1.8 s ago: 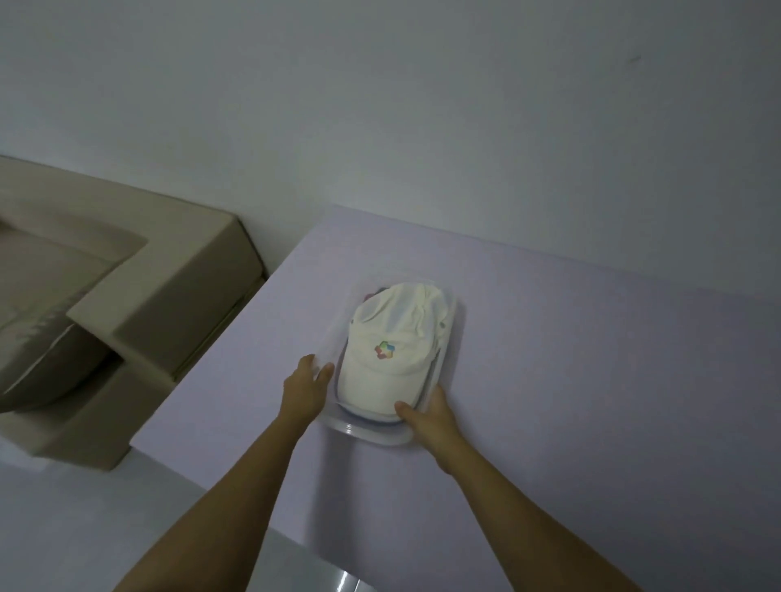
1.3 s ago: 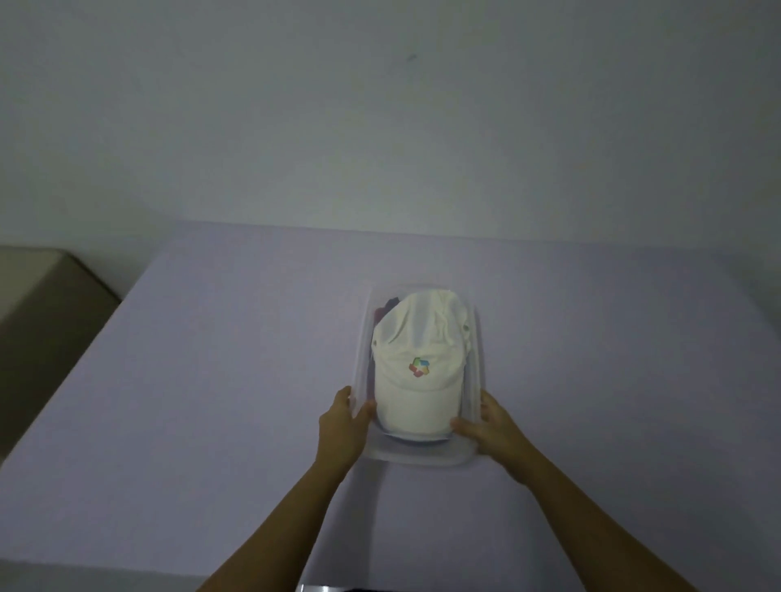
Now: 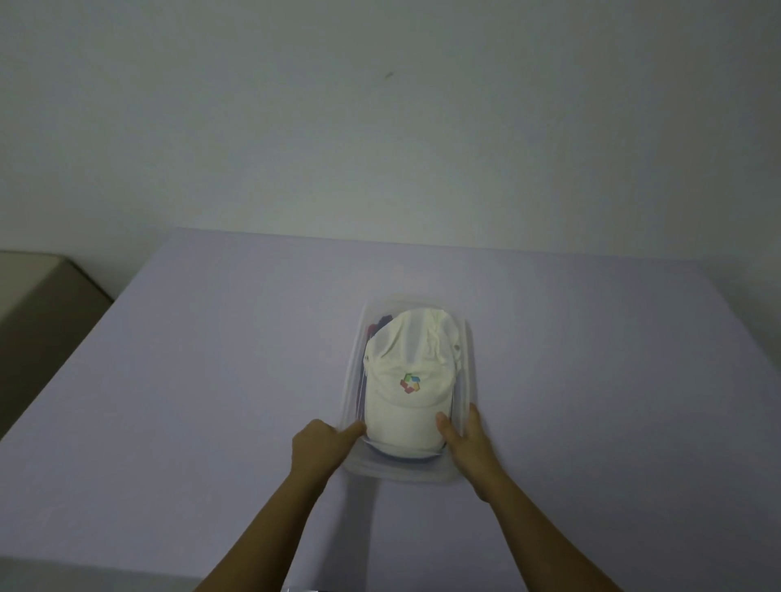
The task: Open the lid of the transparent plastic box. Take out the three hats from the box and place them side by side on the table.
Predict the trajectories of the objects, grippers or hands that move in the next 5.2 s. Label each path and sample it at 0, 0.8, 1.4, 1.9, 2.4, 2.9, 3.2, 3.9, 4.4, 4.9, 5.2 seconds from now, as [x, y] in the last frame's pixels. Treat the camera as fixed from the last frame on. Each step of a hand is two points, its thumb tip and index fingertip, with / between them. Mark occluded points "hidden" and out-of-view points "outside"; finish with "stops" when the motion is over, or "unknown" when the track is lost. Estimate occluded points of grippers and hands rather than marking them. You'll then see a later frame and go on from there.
transparent plastic lid: [409, 387] [343, 342] [297, 383] stops
white cap with colorful logo: [410, 382] [410, 382] [410, 382] [410, 382] [402, 380] [407, 333] [519, 291] [496, 302] stops
dark blue cap with maroon brim: hidden hidden hidden hidden hidden [393, 391] [393, 391] [393, 391] [395, 384] [397, 374] [396, 384]
left hand: [362, 424]/[337, 446] [283, 391]/[272, 368] [238, 418]/[232, 406] [235, 424]/[224, 415] [344, 394]/[325, 371] [339, 395]/[328, 375] stops
right hand: [437, 413]/[466, 399] [439, 423]/[462, 403] [446, 453]/[457, 398] [442, 451]/[454, 397] [404, 459]/[394, 380] [447, 385]/[428, 331] [534, 369]/[531, 319] [511, 360]/[494, 317] [407, 457]/[391, 382] [404, 438]/[388, 377] [408, 423]/[398, 399]

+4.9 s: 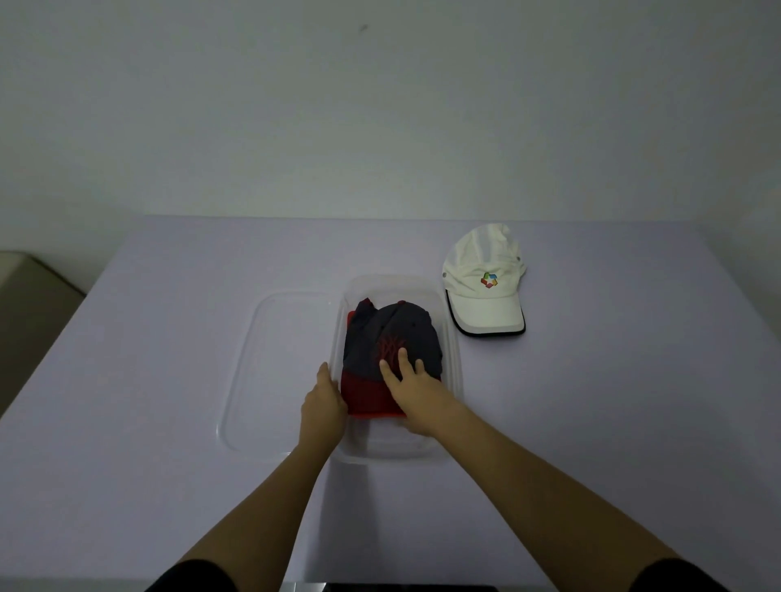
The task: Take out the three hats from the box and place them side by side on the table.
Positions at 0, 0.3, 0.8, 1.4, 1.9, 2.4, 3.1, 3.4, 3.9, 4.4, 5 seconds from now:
dark blue cap with maroon brim: [390, 356] [391, 367] [390, 367] [401, 333] [515, 339] [520, 409] [510, 387] stops
red cap with black patch: hidden hidden hidden [399, 390] [399, 390] [399, 390] [389, 371] [384, 366] [407, 322] [676, 306] [650, 378]
left hand: [334, 383]/[322, 364] [335, 386]/[321, 364] [335, 388]/[321, 365] [343, 382]/[331, 362] [337, 389]/[325, 368] [336, 390]/[325, 368] [335, 386]/[324, 366] [335, 386]/[324, 367] [357, 303]/[383, 312] [596, 304]/[604, 315] [601, 412]/[586, 381]
right hand: [402, 423]/[382, 361] [405, 407]/[393, 383] [398, 443]/[384, 378] [404, 380]/[396, 349] [570, 428]/[556, 376] [560, 496]/[524, 427] [412, 441]/[391, 372] [403, 435]/[391, 369] [439, 387]/[420, 326] [709, 379]/[736, 335] [677, 444]/[670, 395]

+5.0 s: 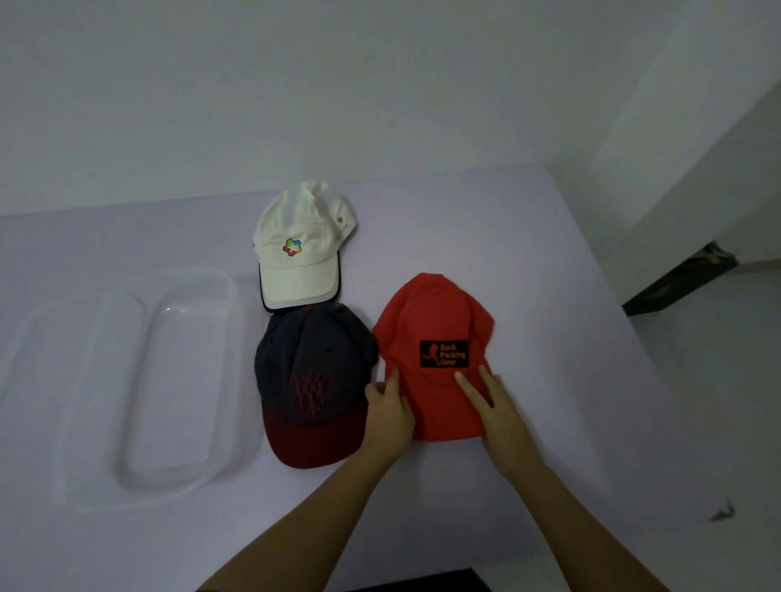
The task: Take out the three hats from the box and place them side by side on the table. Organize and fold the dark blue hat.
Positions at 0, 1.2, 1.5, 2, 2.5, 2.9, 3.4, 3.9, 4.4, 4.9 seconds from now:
dark blue cap with maroon brim: [314, 382] [309, 379] [305, 370] [265, 326] [278, 342] [286, 339] [280, 327] [249, 350] [291, 348] [263, 380]
left hand: [399, 395]/[393, 361] [318, 487]/[308, 397] [290, 490]/[300, 409] [284, 407]/[253, 342] [285, 418]/[257, 363] [258, 418]/[236, 359] [242, 397]/[218, 344] [205, 414]/[195, 352] [247, 415]/[206, 344] [130, 267]/[237, 282]
right hand: [486, 413]/[459, 370] [351, 458]/[351, 392] [351, 424]/[364, 365] [294, 374]/[306, 318] [305, 383]/[309, 326] [313, 391]/[326, 329] [341, 412]/[301, 337] [293, 431]/[279, 356] [324, 406]/[288, 352] [287, 443]/[250, 397]

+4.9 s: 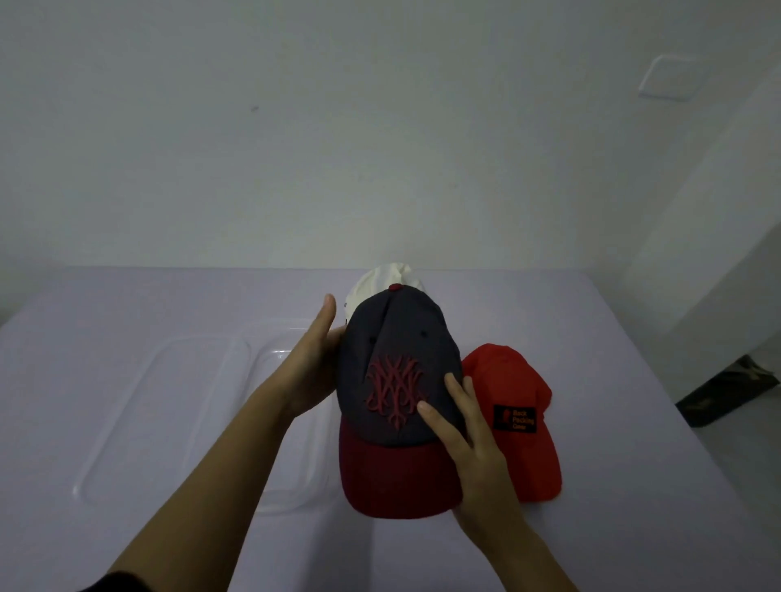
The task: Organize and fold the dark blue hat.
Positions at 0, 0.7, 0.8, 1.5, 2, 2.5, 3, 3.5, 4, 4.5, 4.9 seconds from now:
dark blue cap with maroon brim: [399, 399] [406, 421] [410, 424] [403, 470] [402, 467] [397, 458] [392, 450] [387, 454] [389, 447] stops
left hand: [342, 300]/[389, 323] [383, 322]/[410, 334] [385, 321]/[410, 333] [415, 385]/[403, 407] [399, 394]/[387, 384] [366, 409]/[358, 416] [354, 402]/[363, 398] [359, 386]/[357, 398] [348, 390]/[352, 392] [368, 367]/[373, 363] [480, 486]/[471, 431]
right hand: [424, 447]/[420, 395] [431, 375]/[412, 346] [434, 376]/[417, 347] [417, 395]/[421, 416] [432, 407]/[429, 406] [437, 419]/[441, 424] [430, 416]/[427, 411] [423, 413]/[423, 411] [429, 400]/[428, 403] [502, 391]/[489, 376] [536, 510]/[540, 469]

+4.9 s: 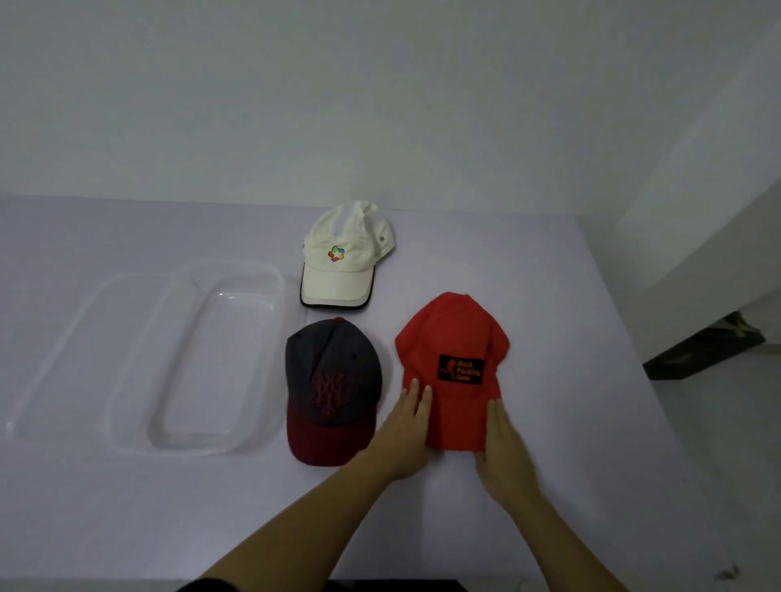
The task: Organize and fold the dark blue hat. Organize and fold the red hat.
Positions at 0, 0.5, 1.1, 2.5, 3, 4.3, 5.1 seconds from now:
red cap with black patch: [454, 370] [484, 369] [475, 343] [454, 370] [462, 384] [444, 425] [440, 398]
left hand: [423, 436]/[420, 382] [446, 420]/[449, 355] [479, 392]/[449, 337] [450, 280]/[455, 294] [473, 269]/[488, 286] [421, 369]/[415, 367] [400, 318]/[388, 303]
right hand: [480, 460]/[491, 420] [519, 420]/[534, 376] [498, 381]/[489, 358] [486, 414]/[495, 362] [507, 355]/[487, 310] [481, 387]/[475, 395] [488, 333]/[489, 331]

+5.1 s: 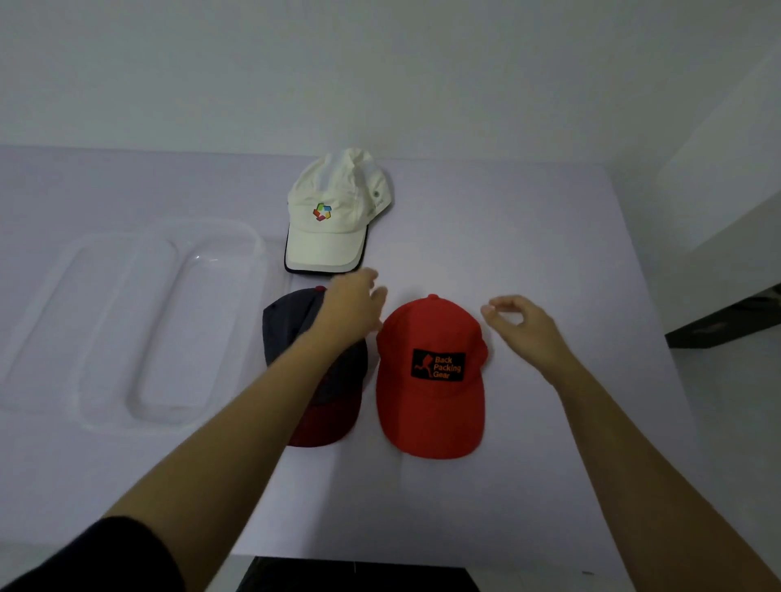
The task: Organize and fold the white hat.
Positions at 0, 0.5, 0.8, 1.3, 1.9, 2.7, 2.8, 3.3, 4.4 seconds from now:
white cap with colorful logo: [332, 211] [332, 211] [331, 208] [332, 200] [327, 154] [318, 169] [316, 161] [302, 157] [266, 207]
left hand: [383, 290]/[372, 272] [313, 231]/[314, 220] [306, 270]/[310, 221] [311, 249]/[328, 217] [299, 197]/[297, 148] [288, 200]/[281, 172] [280, 209]/[265, 171] [287, 190]/[263, 145] [253, 115]/[261, 139]
right hand: [485, 308]/[487, 305] [375, 239]/[377, 226] [340, 282]/[352, 228] [347, 259]/[361, 214] [337, 197]/[348, 148] [328, 217]/[345, 163] [333, 210]/[350, 142] [302, 205]/[322, 136] [316, 166]/[314, 103]

